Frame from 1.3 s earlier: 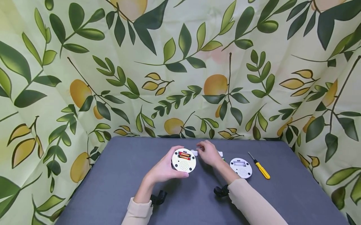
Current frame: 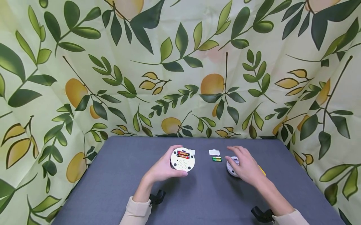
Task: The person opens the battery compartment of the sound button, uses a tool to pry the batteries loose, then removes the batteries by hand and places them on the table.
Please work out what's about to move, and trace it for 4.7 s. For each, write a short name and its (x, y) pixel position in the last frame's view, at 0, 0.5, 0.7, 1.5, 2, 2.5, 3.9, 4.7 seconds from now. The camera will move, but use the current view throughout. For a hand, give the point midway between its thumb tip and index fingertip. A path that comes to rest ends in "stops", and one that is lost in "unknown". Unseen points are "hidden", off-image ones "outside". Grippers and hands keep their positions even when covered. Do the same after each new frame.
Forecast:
yellow-handled screwdriver: (260, 168) (260, 168) (260, 168) (256, 164) (256, 164) (260, 162) (245, 146) (229, 147)
right hand: (229, 155) (250, 156) (256, 157) (264, 166) (263, 169) (265, 163) (248, 147) (231, 148)

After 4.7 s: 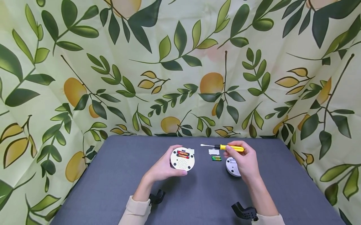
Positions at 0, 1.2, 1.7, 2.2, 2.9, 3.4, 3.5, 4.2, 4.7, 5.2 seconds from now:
yellow-handled screwdriver: (225, 148) (217, 153) (216, 155) (216, 157) (216, 159) (215, 160) (214, 160) (213, 159) (215, 158) (213, 154)
red and black battery: (183, 153) (188, 154) (189, 155) (190, 158) (190, 160) (190, 160) (189, 160) (186, 155) (187, 156) (188, 157)
red and black battery: (183, 156) (187, 156) (188, 157) (188, 159) (188, 162) (188, 161) (187, 161) stops
right hand: (230, 148) (222, 152) (221, 153) (221, 155) (220, 159) (219, 161) (219, 162) (217, 162) (219, 158) (218, 156)

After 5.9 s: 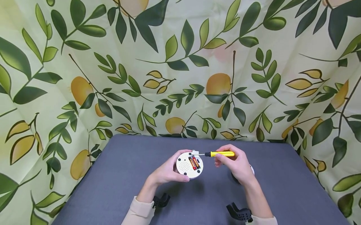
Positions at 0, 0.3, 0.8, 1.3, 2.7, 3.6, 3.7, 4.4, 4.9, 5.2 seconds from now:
cream round sound button: (190, 165) (191, 167) (192, 170) (192, 171) (192, 172) (192, 172) (191, 172) (189, 168) stops
yellow-handled screwdriver: (214, 154) (215, 156) (216, 159) (216, 159) (216, 157) (216, 157) (216, 157) (226, 152) (248, 159) (258, 162)
red and black battery: (196, 162) (197, 165) (198, 169) (198, 169) (199, 171) (199, 171) (198, 170) (196, 166) stops
red and black battery: (193, 164) (194, 166) (195, 170) (196, 171) (195, 171) (195, 171) (195, 169) (193, 166) stops
left hand: (193, 167) (193, 168) (196, 172) (196, 172) (196, 174) (195, 174) (195, 173) (193, 169) stops
right hand: (219, 156) (219, 157) (220, 161) (220, 159) (221, 158) (221, 157) (220, 157) (232, 154) (254, 161) (264, 162)

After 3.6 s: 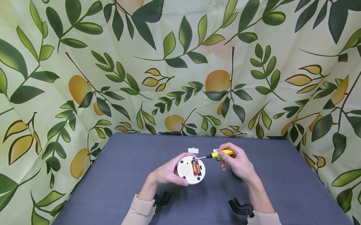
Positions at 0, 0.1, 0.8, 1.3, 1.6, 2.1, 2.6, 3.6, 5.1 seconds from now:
cream round sound button: (191, 170) (190, 169) (189, 166) (189, 166) (189, 166) (189, 166) (189, 166) (184, 165) (182, 165)
yellow-handled screwdriver: (215, 155) (215, 154) (224, 150) (246, 157) (257, 159) (273, 164) (274, 169) (274, 174) (274, 174)
red and black battery: (198, 169) (197, 167) (195, 164) (196, 164) (195, 164) (195, 164) (196, 164) (191, 162) (188, 162)
red and black battery: (195, 169) (194, 167) (192, 164) (192, 165) (192, 165) (193, 164) (192, 164) (188, 163) (185, 163)
left hand: (195, 171) (194, 171) (192, 167) (192, 167) (192, 167) (192, 167) (192, 167) (187, 166) (184, 166)
right hand: (221, 155) (220, 154) (231, 152) (253, 158) (263, 159) (280, 165) (281, 171) (275, 163) (194, 166)

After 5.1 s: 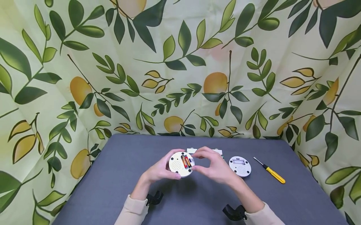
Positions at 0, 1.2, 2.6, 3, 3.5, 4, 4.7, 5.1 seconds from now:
cream round sound button: (182, 164) (180, 161) (180, 160) (180, 160) (179, 159) stops
red and black battery: (188, 161) (186, 157) (188, 157) (189, 156) (191, 152) (195, 148) (193, 152) (194, 155)
red and black battery: (185, 162) (183, 158) (184, 158) (183, 158) (182, 157) stops
left hand: (184, 165) (183, 162) (184, 161) (183, 161) (182, 160) stops
right hand: (193, 165) (191, 164) (192, 163) (195, 158) (196, 153) (199, 150) (196, 153) (196, 156)

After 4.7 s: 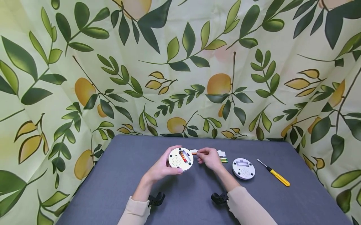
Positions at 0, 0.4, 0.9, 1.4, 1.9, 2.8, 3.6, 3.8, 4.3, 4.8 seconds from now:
red and black battery: (183, 157) (183, 157) (183, 157) (183, 157) (184, 158) (186, 159) (188, 160) (189, 159) (194, 156) (197, 155)
right hand: (199, 155) (199, 158) (198, 159) (200, 156) (199, 149) (187, 155) (190, 157) (192, 156) (200, 156) (203, 155)

